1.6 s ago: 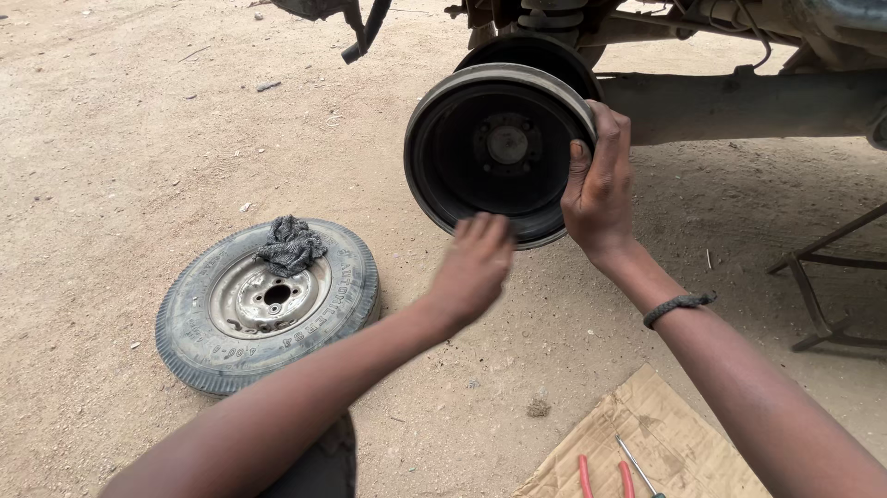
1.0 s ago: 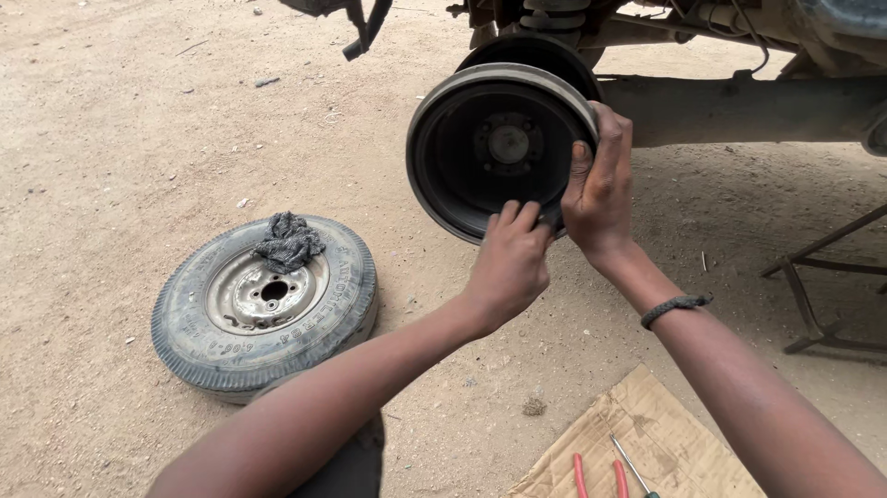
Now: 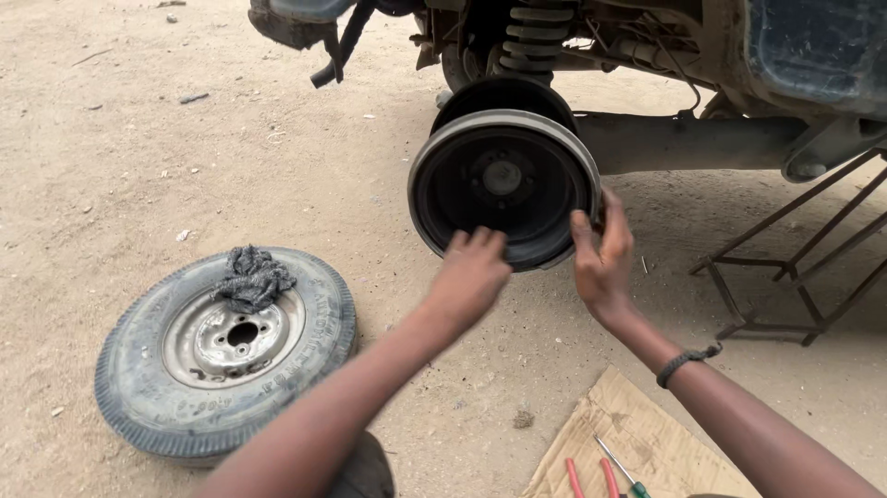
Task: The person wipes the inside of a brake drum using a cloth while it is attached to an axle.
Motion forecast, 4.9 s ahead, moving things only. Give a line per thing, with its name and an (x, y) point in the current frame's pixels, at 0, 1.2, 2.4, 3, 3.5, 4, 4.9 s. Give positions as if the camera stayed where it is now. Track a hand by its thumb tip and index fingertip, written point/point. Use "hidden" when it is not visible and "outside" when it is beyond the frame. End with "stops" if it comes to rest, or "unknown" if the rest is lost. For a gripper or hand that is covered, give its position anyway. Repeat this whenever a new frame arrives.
round metal brake drum: (504, 188) (504, 198) (508, 156) (514, 200) (512, 197) (526, 197) (521, 193)
crumpled grey cloth rag: (254, 278) (254, 278) (213, 254) (494, 242) (549, 253) (557, 203) (553, 204)
dark piece of sandpaper: hidden (553, 289) (518, 221) (601, 182) (591, 180) (626, 184) (637, 237)
left hand: (491, 274)/(484, 285) (552, 284)/(550, 275) (252, 275)/(222, 247) (458, 215)/(463, 199) (543, 245)/(540, 239) (510, 196)/(520, 173) (532, 189)/(501, 155)
right hand: (574, 206)/(584, 183) (530, 145)/(531, 132) (518, 195)/(511, 190) (564, 192)/(595, 159) (575, 176)/(587, 148) (588, 175)/(594, 157) (607, 163)/(595, 173)

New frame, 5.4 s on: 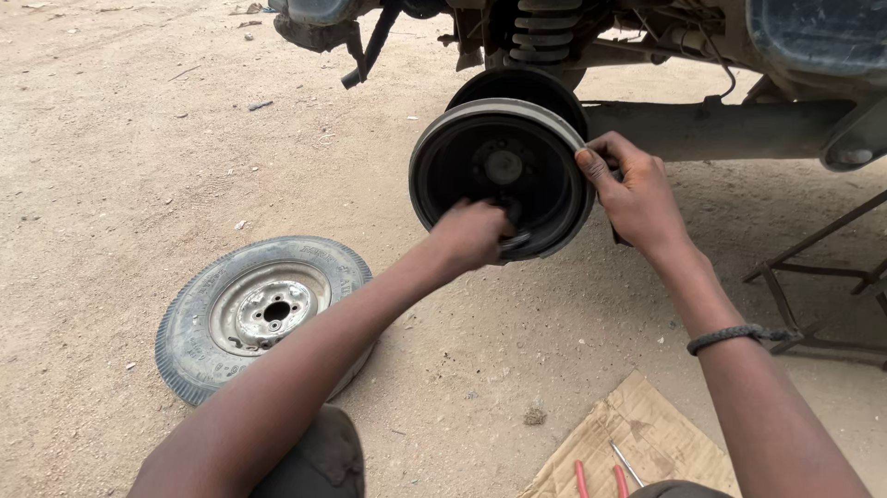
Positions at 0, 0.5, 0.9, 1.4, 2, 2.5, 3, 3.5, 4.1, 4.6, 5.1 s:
round metal brake drum: (502, 178) (509, 177) (504, 181) (502, 178) (500, 171) (498, 174) (500, 180) (516, 171) (531, 178) (520, 179) (527, 180)
crumpled grey cloth rag: (509, 228) (474, 201) (533, 227) (426, 185) (467, 215) (549, 184) (443, 195) (480, 193) (524, 158) (532, 211) (506, 167)
dark piece of sandpaper: (617, 224) (623, 224) (618, 231) (616, 231) (607, 227) (608, 234) (628, 240) (629, 238) (622, 238) stops
left hand: (491, 247)/(511, 237) (447, 219)/(450, 189) (506, 249)/(505, 248) (420, 144)/(438, 160) (500, 241)/(509, 223) (539, 185)/(537, 147) (477, 243)/(454, 243) (487, 233)/(478, 229) (499, 150)/(504, 133) (500, 242)/(528, 225) (437, 172)/(451, 156)
right hand: (575, 156)/(578, 165) (579, 157)/(582, 162) (577, 156)/(581, 159) (575, 155)/(580, 163) (573, 148)/(578, 161) (576, 151)/(578, 156) (576, 169)/(583, 171) (585, 166)/(592, 169) (596, 161)/(594, 168) (591, 161)/(590, 168) (592, 166)/(593, 178)

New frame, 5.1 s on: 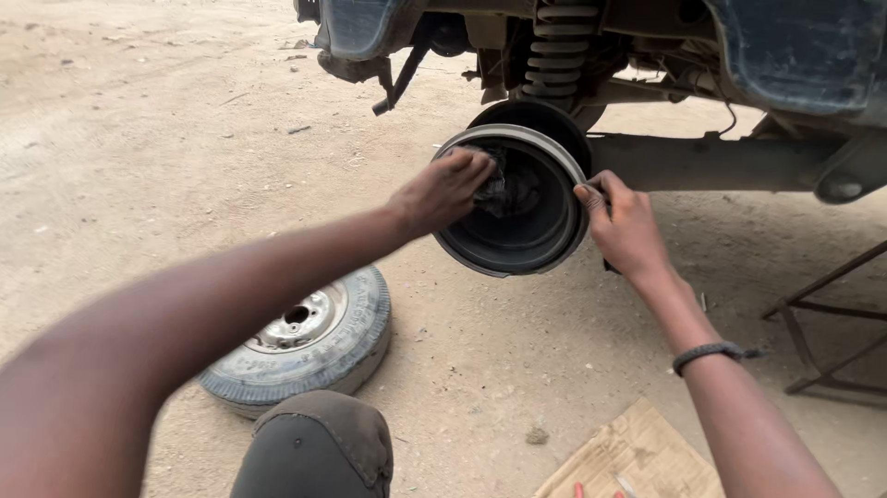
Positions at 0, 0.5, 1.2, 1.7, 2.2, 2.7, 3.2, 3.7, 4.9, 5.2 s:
round metal brake drum: (509, 199) (498, 201) (487, 201) (480, 199) (480, 199) (480, 199) (492, 201) stops
crumpled grey cloth rag: (499, 187) (530, 237) (469, 242) (323, 295) (356, 293) stops
dark piece of sandpaper: (608, 263) (597, 261) (604, 274) (604, 209) (512, 233) (464, 222) (450, 210) (490, 239) hidden hidden
left hand: (434, 191)/(447, 176) (526, 245)/(526, 251) (432, 246)/(426, 252) (321, 280)/(317, 263) (518, 237)/(514, 207) (459, 230)/(465, 197) (444, 215)/(451, 202) (473, 248)/(485, 231) (482, 265)/(500, 258) (471, 271)/(499, 258)
right hand: (578, 187)/(580, 199) (568, 180)/(575, 195) (571, 202)/(574, 216) (569, 189)/(586, 195) (507, 163)/(498, 177) (518, 173)/(476, 184) (451, 284)/(491, 296) (572, 357)/(586, 360) (552, 346)/(567, 330) (546, 339)/(561, 322)

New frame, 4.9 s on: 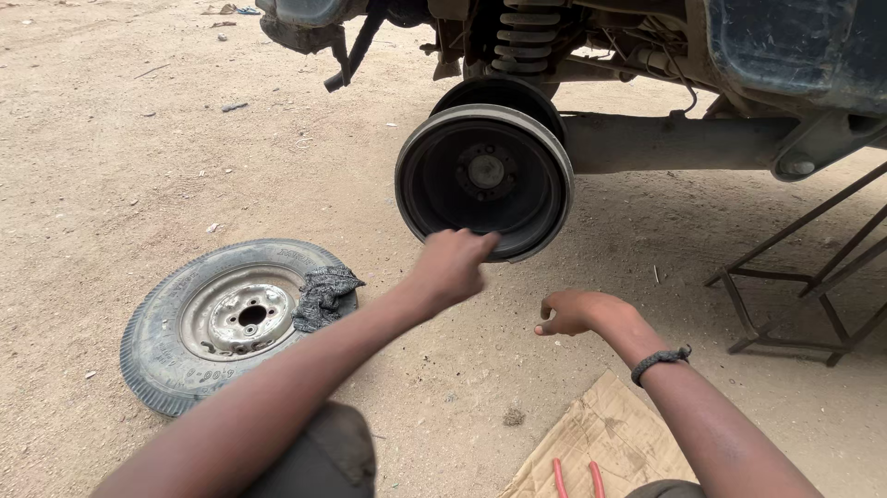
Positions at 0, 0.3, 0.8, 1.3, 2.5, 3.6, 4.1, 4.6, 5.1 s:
round metal brake drum: (484, 183) (484, 183) (484, 183) (484, 183) (493, 189) (514, 179) (501, 186) stops
left hand: (470, 255)/(487, 247) (458, 261)/(485, 246) (460, 250)/(483, 231) (442, 251)/(464, 246) (467, 243)/(470, 245) (487, 229)/(486, 231) (481, 236)/(480, 239) (517, 235)/(526, 235) (541, 211)/(549, 210)
right hand: (538, 333)/(549, 315) (532, 326)/(544, 307) (540, 320)/(552, 301) (581, 235)/(586, 216) (560, 184)/(561, 180) (581, 180)/(594, 169) (570, 193)/(588, 172) (564, 192)/(585, 172) (567, 195)/(577, 183)

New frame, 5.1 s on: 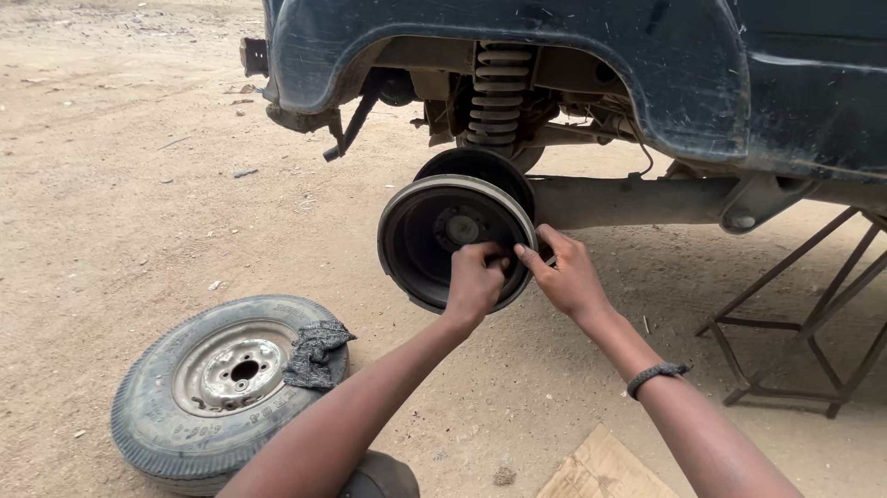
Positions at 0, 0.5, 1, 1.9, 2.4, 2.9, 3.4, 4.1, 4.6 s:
round metal brake drum: (457, 243) (451, 245) (452, 243) (452, 241) (447, 241) (427, 242) (441, 243) (440, 243) (476, 239)
dark piece of sandpaper: hidden hidden hidden hidden hidden hidden (411, 312) (370, 300) (372, 255)
left hand: (499, 266)/(508, 264) (479, 286)/(494, 279) (458, 295)/(469, 290) (498, 265)/(506, 260) (493, 280)/(499, 271) (450, 295)/(463, 282) (407, 311)/(424, 311) (370, 301)/(378, 291) (360, 267)/(380, 270)
right hand: (519, 251)/(534, 238) (509, 249)/(534, 228) (511, 249)/(538, 227) (514, 254)/(533, 238) (509, 251)/(516, 250) (490, 254)/(495, 256) (500, 270)/(507, 285) (477, 307)/(497, 297) (344, 416)/(325, 378)

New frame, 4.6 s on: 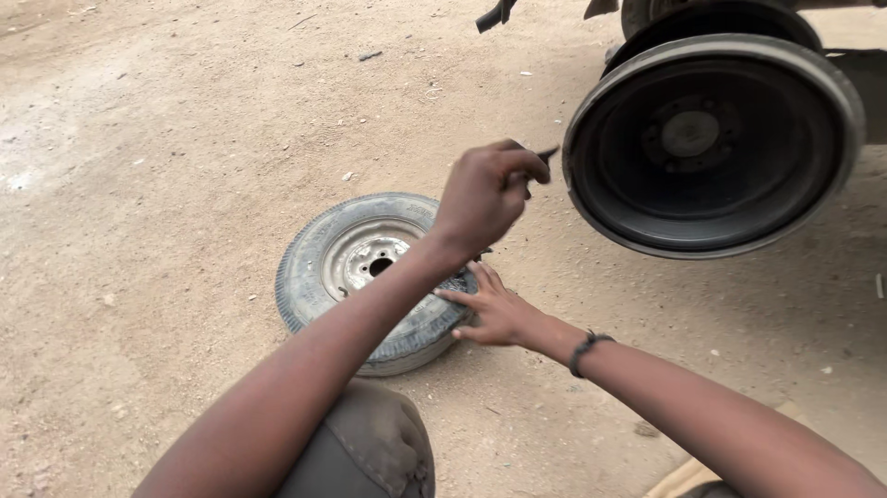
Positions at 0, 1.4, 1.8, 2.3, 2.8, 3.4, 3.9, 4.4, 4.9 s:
round metal brake drum: (707, 145) (673, 153) (687, 143) (663, 136) (663, 145) (675, 140) stops
crumpled grey cloth rag: hidden (657, 212) outside (810, 105) (806, 72) (831, 69) stops
dark piece of sandpaper: (538, 159) (573, 122) (620, 163) hidden hidden (605, 232) (644, 241) (624, 216) (633, 215)
left hand: (519, 174)/(544, 180) (559, 150)/(576, 122) (596, 186)/(617, 171) (582, 217)/(613, 210) (594, 233)/(590, 232) (607, 252)/(617, 223) (636, 232)/(639, 231) (667, 239)/(636, 224) (670, 229)/(641, 221)
right hand: (461, 337)/(442, 294) (699, 217)/(660, 182) outside (748, 6)/(738, 57) (696, 61)/(728, 70) (716, 58)/(749, 64) (711, 52)/(742, 58) (715, 53)/(750, 59) (713, 61)/(757, 67)

